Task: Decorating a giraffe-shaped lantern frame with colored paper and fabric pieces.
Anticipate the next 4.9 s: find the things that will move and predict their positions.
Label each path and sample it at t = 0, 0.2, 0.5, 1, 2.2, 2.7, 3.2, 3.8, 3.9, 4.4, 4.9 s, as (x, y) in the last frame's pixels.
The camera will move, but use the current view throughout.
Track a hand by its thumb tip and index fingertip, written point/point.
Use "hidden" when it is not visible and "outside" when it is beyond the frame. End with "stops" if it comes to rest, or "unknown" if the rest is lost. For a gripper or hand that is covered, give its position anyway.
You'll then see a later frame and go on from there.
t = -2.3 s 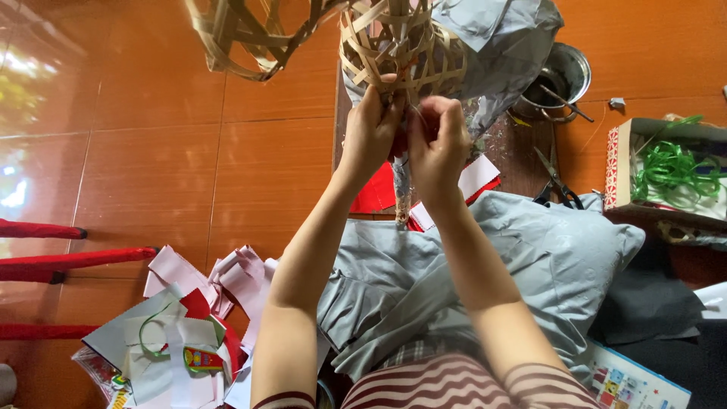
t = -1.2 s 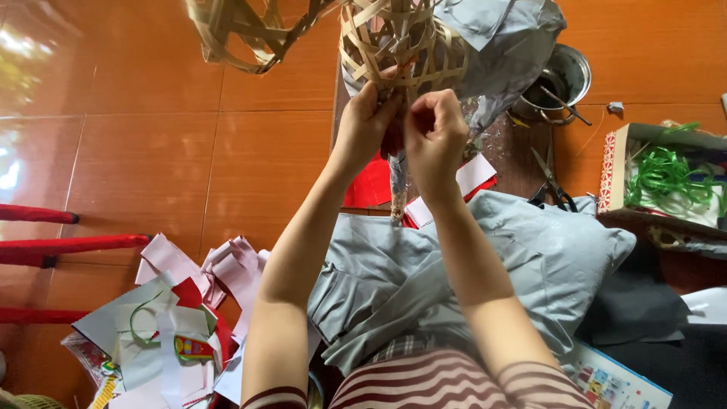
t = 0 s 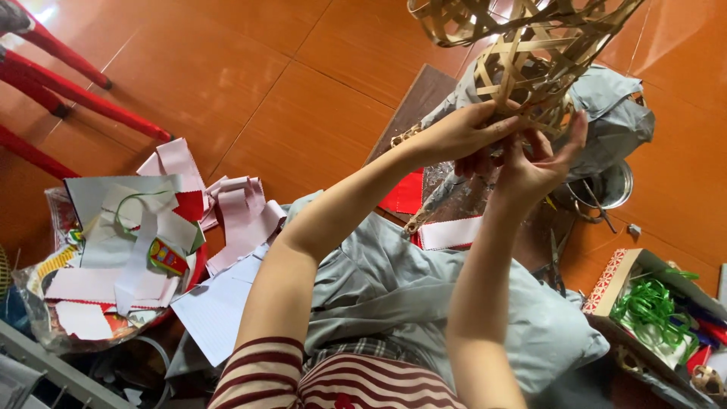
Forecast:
woven bamboo giraffe lantern frame: (551, 91) (553, 91) (552, 92) (559, 95) (560, 90) (558, 95) (556, 93) (559, 100) stops
thin white tying strip: (483, 184) (476, 193) (475, 193) (480, 195) hidden hidden (511, 146) (508, 139) (507, 135) (505, 143) (514, 138)
left hand: (517, 120)/(527, 116) (519, 119)/(528, 111) (516, 120)/(526, 107) (488, 109)/(495, 109) (481, 97)/(473, 101) (488, 106)/(491, 105) (478, 104)/(481, 96) (477, 103)/(485, 90) (475, 101)/(482, 93) (477, 95)/(480, 81) (472, 90)/(469, 86)
right hand: (513, 127)/(581, 111) (518, 128)/(580, 120) (521, 130)/(583, 120) (514, 127)/(577, 99) (508, 127)/(561, 80) (511, 129)/(559, 84) (510, 159)/(527, 141) (506, 148)/(500, 154) (504, 147)/(499, 152) (508, 145)/(500, 155) (515, 154)/(512, 160)

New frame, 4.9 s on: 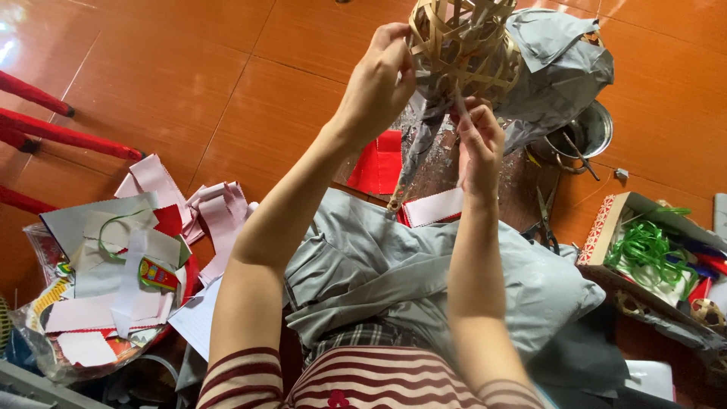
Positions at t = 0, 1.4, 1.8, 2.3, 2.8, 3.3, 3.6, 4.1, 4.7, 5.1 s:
woven bamboo giraffe lantern frame: (498, 59) (532, 79) (523, 62) (507, 62) (517, 58) (520, 61) (516, 73) (559, 57) (545, 83) (544, 79)
thin white tying strip: (461, 105) (470, 129) (455, 126) (462, 104) (447, 92) (457, 100) (471, 89) (494, 71) (465, 91) (473, 89)
left hand: (409, 65)/(405, 61) (455, 133)/(465, 121) (451, 125)/(450, 113) (451, 126)/(454, 114) (424, 91)/(429, 81) (445, 92)/(438, 103) (448, 96)/(445, 86) (473, 99)/(469, 95) (460, 107)/(454, 101) (458, 100)/(452, 100)
right hand: (465, 120)/(464, 128) (445, 156)/(462, 156) (468, 134)/(475, 127) (469, 119)/(469, 111) (480, 102)/(485, 113) (483, 97)/(480, 105) (445, 101)/(459, 93) (479, 123)/(493, 118) (474, 108)/(480, 96) (472, 125)/(475, 103)

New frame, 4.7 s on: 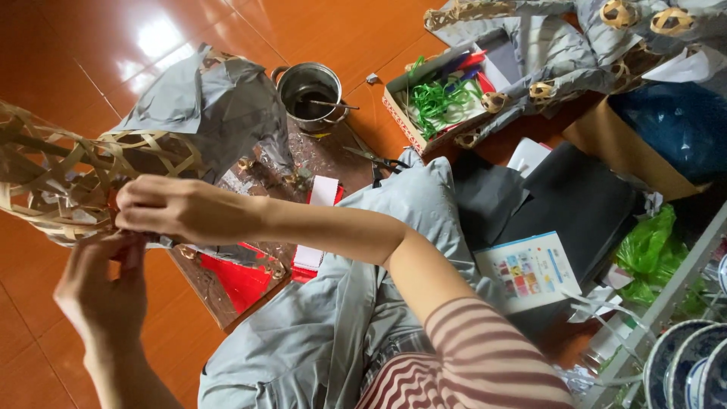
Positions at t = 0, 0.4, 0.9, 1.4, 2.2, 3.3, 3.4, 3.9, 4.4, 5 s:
woven bamboo giraffe lantern frame: (153, 153) (142, 159) (138, 151) (141, 155) (177, 191) (167, 187) (167, 184) (160, 269) (129, 253) (141, 231)
thin white tying strip: (117, 233) (112, 231) (58, 223) (104, 252) (145, 277) (70, 312) (72, 315) hidden hidden (41, 351)
left hand: (138, 238)/(127, 242) (125, 240)/(118, 250) (97, 241)/(87, 246) (116, 264)/(121, 272) (245, 286)/(219, 286) (212, 284)/(194, 281) (211, 285)/(194, 283) (231, 304)/(227, 304) (217, 309)/(207, 310) (224, 305)/(210, 304)
right hand: (141, 231)/(126, 225) (152, 246)/(121, 243) (101, 250)/(65, 239) (95, 249)/(78, 248) (254, 188)/(249, 165) (280, 199)/(282, 189) (284, 190)/(282, 181) (294, 160)/(292, 150) (285, 156)/(285, 146) (276, 185)/(274, 176)

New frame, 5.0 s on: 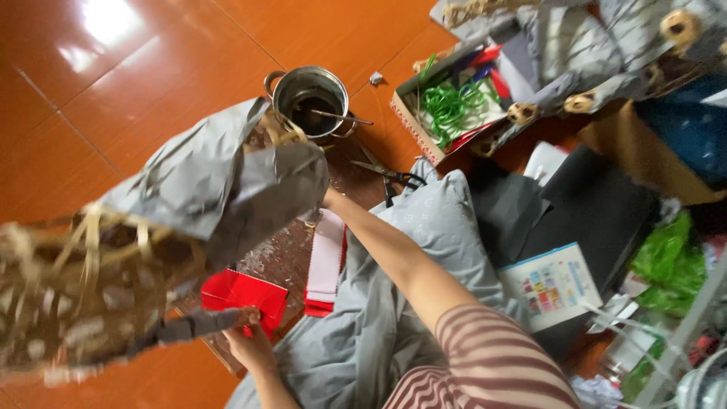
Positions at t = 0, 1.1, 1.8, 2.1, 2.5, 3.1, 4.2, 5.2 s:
woven bamboo giraffe lantern frame: (159, 239) (244, 161) (243, 136) (249, 152) (230, 223) (197, 279) (158, 230) (187, 248)
thin white tying strip: (66, 373) (130, 271) (158, 250) (142, 279) hidden hidden hidden hidden
left hand: (251, 314)/(236, 314) (266, 315)/(240, 313) (257, 314)/(247, 312) (247, 327)/(240, 327) outside (247, 343)/(233, 337) (254, 355)/(217, 370) outside
right hand: (295, 185)/(291, 174) (325, 215)/(319, 196) (303, 218)/(308, 210) (299, 233)/(301, 223) (263, 306)/(257, 302) (282, 284)/(277, 289) (201, 309)/(206, 291) (289, 332)/(287, 335)

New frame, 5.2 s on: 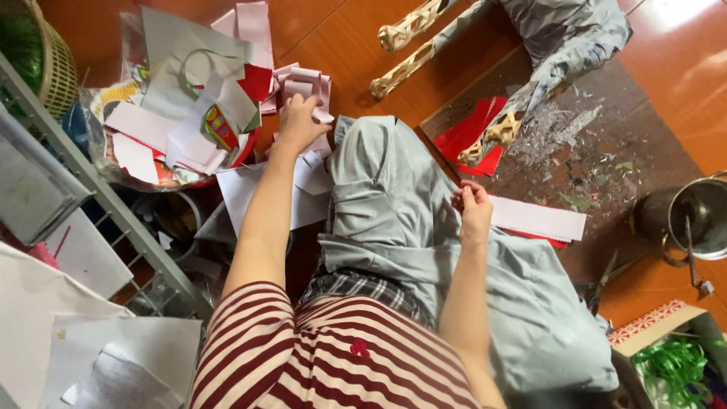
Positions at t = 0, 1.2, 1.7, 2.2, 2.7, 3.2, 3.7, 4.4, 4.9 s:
long pink paper strip with serrated edge: (309, 114) outside outside (629, 390) (619, 388) stops
black paper sheet: outside outside outside outside outside outside (612, 344) (514, 271) (578, 339)
left hand: (331, 127)/(320, 103) (532, 329)/(560, 335) (480, 369)/(486, 362) (549, 368)/(573, 363) (457, 357)/(470, 362) (456, 376)/(463, 365) (520, 316)/(524, 304) (471, 262)/(471, 256) (487, 258)/(506, 267)
right hand: (468, 184)/(463, 181) outside outside outside/(593, 392) outside outside (533, 351)/(543, 351) (541, 405)/outside (523, 301)/(522, 292)

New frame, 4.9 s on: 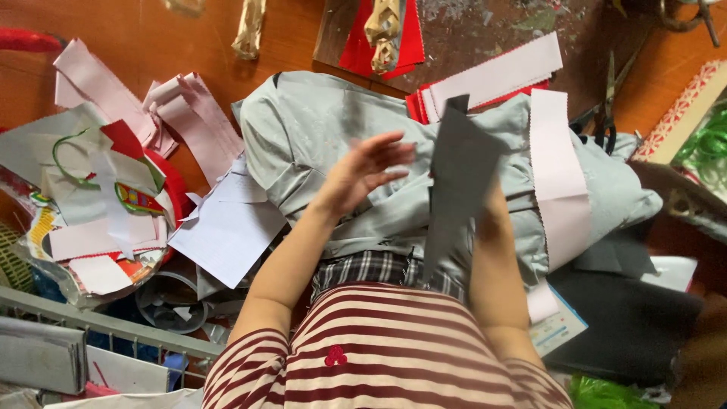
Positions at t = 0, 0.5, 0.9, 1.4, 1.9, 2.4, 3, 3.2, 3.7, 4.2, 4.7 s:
black paper sheet: (460, 182) (424, 108) (472, 101) (485, 93) (446, 94) (438, 104) (516, 76) (501, 97) (407, 104) (412, 101) (415, 81)
black paper sheet: hidden hidden (193, 117) (206, 135) (199, 161) stops
black paper sheet: hidden hidden hidden hidden hidden (393, 89) (212, 161) (220, 174) (233, 184) stops
left hand: (367, 151)/(399, 146) (390, 147)/(392, 151) (176, 142)/(177, 142) (194, 163)/(165, 153) (429, 155)/(423, 143) (362, 134)/(362, 124) (205, 180)/(201, 183) (208, 187)/(196, 191) (399, 134)/(402, 126) (369, 86)/(390, 91) (358, 72)/(383, 73)
right hand: (444, 165)/(440, 158) (445, 164)/(440, 167) (482, 136)/(475, 134) (475, 137)/(482, 144) (441, 147)/(432, 153) (452, 140)/(437, 140) (510, 135)/(509, 118) (524, 135)/(527, 116) (400, 161)/(397, 129) (447, 92)/(453, 75) (472, 84)/(484, 48)

